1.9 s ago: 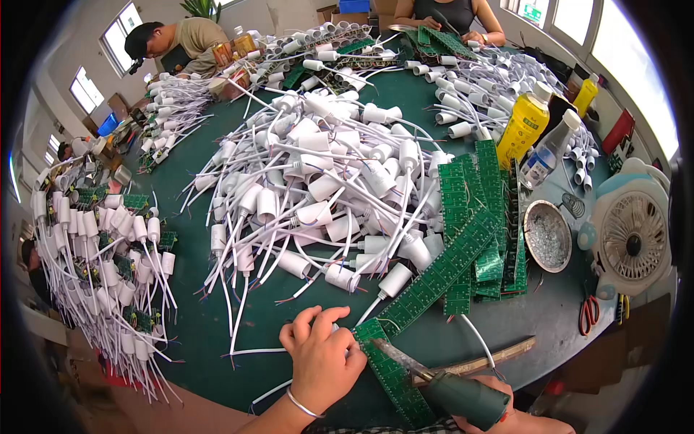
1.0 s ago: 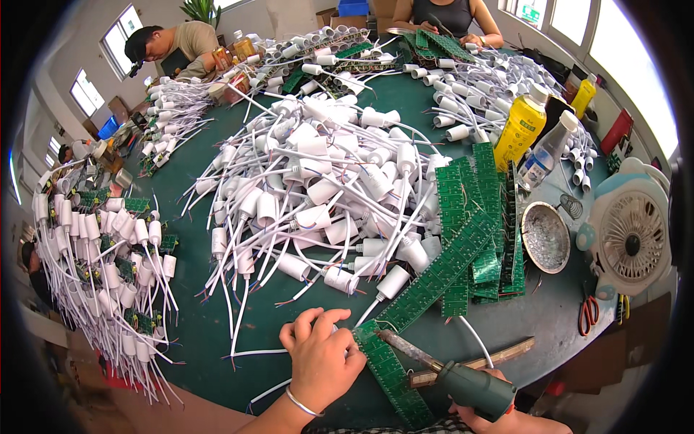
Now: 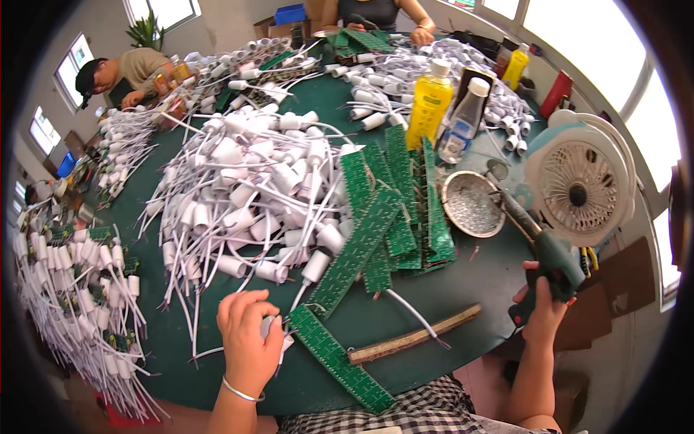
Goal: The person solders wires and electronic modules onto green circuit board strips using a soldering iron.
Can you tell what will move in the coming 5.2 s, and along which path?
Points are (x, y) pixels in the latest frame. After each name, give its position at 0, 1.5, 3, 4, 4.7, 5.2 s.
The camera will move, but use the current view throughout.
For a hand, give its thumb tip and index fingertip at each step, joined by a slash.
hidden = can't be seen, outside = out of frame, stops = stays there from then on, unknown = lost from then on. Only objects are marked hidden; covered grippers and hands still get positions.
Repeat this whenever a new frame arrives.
soldering gun with dark green handle: (548, 252) (435, 353) (407, 364) (407, 364) (411, 355) (413, 356)
white lamp socket with wire: (271, 271) (285, 348) stops
left hand: (275, 324)/(273, 314) (301, 358)/(299, 351) (300, 350)/(295, 352) (301, 353)/(297, 349) stops
right hand: (539, 278)/(543, 255) (436, 373)/(431, 349) (408, 389)/(406, 355) (409, 389)/(408, 355) (413, 382)/(411, 354) (422, 382)/(412, 354)

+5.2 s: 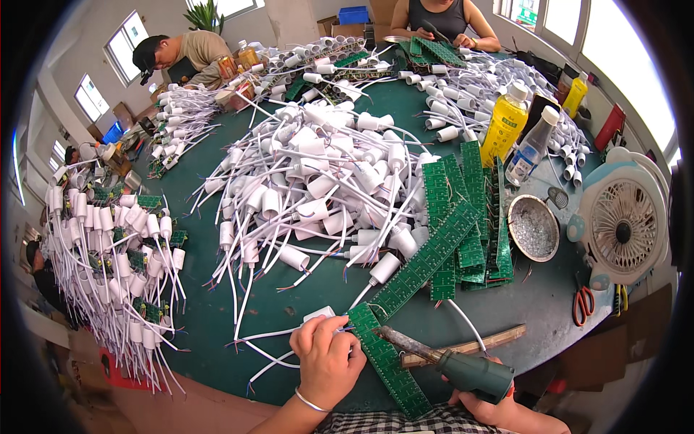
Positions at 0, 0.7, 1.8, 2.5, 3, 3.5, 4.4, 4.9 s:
soldering gun with dark green handle: (459, 368) (483, 351) (467, 369) (461, 375) (457, 378) (450, 381) (455, 378) (611, 295)
white lamp socket with wire: (342, 342) (347, 328) stops
white lamp socket with wire: (294, 257) (288, 258) hidden (348, 361) (349, 362) (349, 361) (347, 360) (331, 357)
left hand: (353, 349)/(351, 343) (282, 283)/(294, 269) (346, 355)/(348, 345) (356, 359)/(354, 354) (356, 358)/(355, 354) unknown
right hand: (461, 395)/(459, 366) (483, 377)/(479, 345) (468, 395)/(462, 371) (459, 399)/(460, 379) (456, 404)/(453, 384) (452, 406)/(453, 382) (459, 401)/(458, 375) (592, 314)/(598, 293)

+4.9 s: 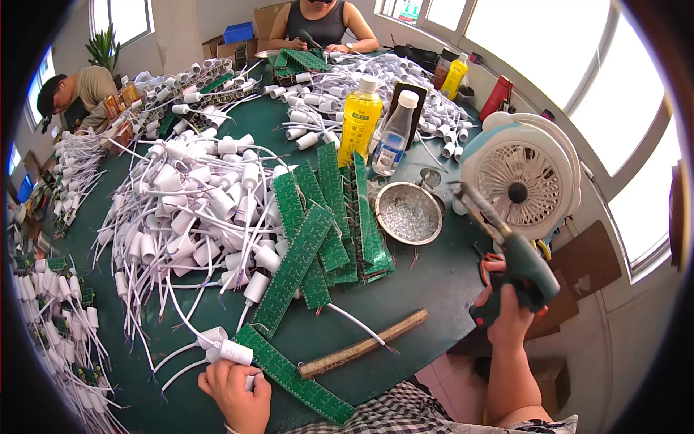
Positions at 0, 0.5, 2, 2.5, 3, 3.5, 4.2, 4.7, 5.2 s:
soldering gun with dark green handle: (518, 256) (429, 328) (399, 355) (411, 327) (413, 334) (391, 353) (392, 373) (383, 382) (390, 375)
white lamp socket with wire: (248, 382) (265, 386) (270, 384) (260, 370) (250, 370) stops
white lamp socket with wire: (148, 245) (148, 245) (148, 245) (148, 245) (147, 246) (268, 400) (260, 391) stops
left hand: (257, 379)/(252, 374) (269, 380)/(264, 377) (272, 377)/(268, 378) (243, 383)/(247, 370) (150, 252)/(148, 230) (283, 407)/(269, 392) (280, 391)/(275, 387) (280, 385)/(277, 385) (279, 385)/(276, 383)
right hand: (500, 280)/(502, 258) (433, 363)/(416, 330) (403, 379)/(391, 357) (421, 356)/(410, 323) (420, 360)/(409, 333) (397, 378)/(385, 352) (402, 395)/(387, 376) (394, 404)/(381, 387) (398, 397)/(390, 377)

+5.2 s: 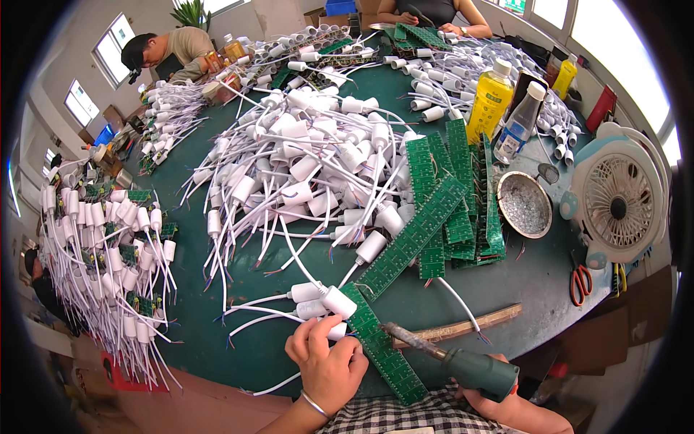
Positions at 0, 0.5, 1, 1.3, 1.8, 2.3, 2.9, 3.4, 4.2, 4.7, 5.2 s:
soldering gun with dark green handle: (464, 366) (464, 363) (467, 364) (464, 371) (453, 374) (467, 365) (477, 351) (492, 335) (479, 348) (480, 363) (473, 384)
white lamp socket with wire: (339, 355) (341, 356) hidden hidden hidden hidden (344, 354) (344, 332) stops
white lamp socket with wire: (214, 221) (214, 221) (214, 221) (214, 221) (214, 221) (214, 221) (214, 221) (211, 220) (329, 373) (341, 378) (348, 368)
left hand: (355, 352)/(353, 349) (353, 357)/(348, 350) (357, 363)/(356, 359) (355, 357)/(353, 356) (356, 354)/(352, 355) (358, 352)/(353, 354) (353, 369)/(345, 346) (244, 241)/(235, 222) (341, 379)/(330, 355) (357, 375)/(353, 366) (359, 365)/(355, 363)
right hand: (463, 390)/(463, 368) (467, 388)/(460, 363) (469, 388)/(460, 368) (464, 396)/(465, 368) (454, 397)/(457, 374) (466, 385)/(468, 361) (473, 374)/(471, 364) (481, 365)/(485, 350) (480, 375)/(472, 348) (476, 387)/(471, 363) (472, 407)/(466, 390)

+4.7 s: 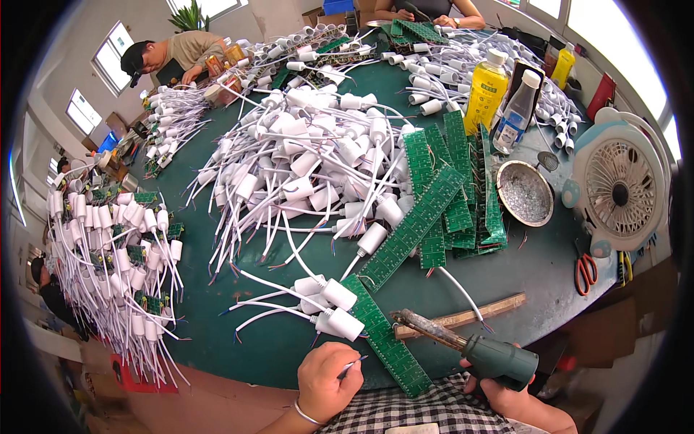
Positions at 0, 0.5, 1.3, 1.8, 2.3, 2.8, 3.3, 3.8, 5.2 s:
soldering gun with dark green handle: (484, 354) (477, 376) (470, 374) (473, 371) (467, 375) (478, 370) (506, 343) (517, 337) (528, 334)
white lamp socket with wire: (345, 370) (352, 360) (355, 357) (352, 358) (354, 359) (357, 359) (360, 359) (352, 360) (352, 360)
white lamp socket with wire: hidden hidden hidden hidden hidden hidden hidden (253, 130) (270, 262)
left hand: (361, 367)/(356, 357) (363, 356)/(359, 355) (364, 354)/(360, 353) (361, 356)/(359, 352) (366, 357)/(364, 355) (365, 355)/(364, 353) (367, 362)/(363, 355) (250, 125)/(244, 120) (257, 294)/(261, 252)
right hand: (480, 379)/(476, 354) (476, 399)/(470, 382) (471, 393)/(466, 379) (474, 391)/(467, 372) (470, 396)/(465, 383) (474, 392)/(469, 373) (504, 369)/(497, 345) (507, 360)/(498, 344) (529, 360)/(519, 337)

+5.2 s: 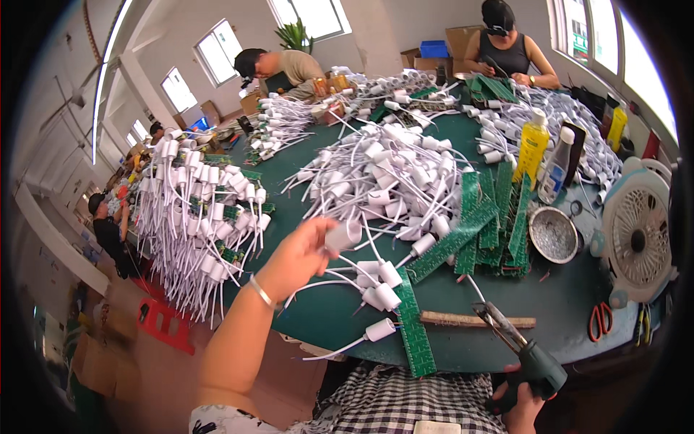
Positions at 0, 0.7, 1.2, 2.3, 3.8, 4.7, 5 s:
soldering gun with dark green handle: (531, 358) (532, 373) (522, 366) (493, 393) (487, 384) (480, 389) (470, 392)
white lamp socket with wire: (380, 330) (388, 330) (404, 309) stops
white lamp socket with wire: (343, 237) (399, 316) (334, 184) (374, 342) (387, 344) hidden hidden
left hand: (325, 256)/(338, 228) (370, 310)/(387, 303) (331, 195)/(327, 163) (380, 352)/(383, 346) (394, 343)/(392, 340) stops
right hand: (526, 381)/(524, 362) (520, 395)/(524, 372) (501, 390)/(503, 366) (485, 407)/(495, 388) (478, 407)/(485, 383) (473, 408)/(480, 389) (465, 411)/(465, 399)

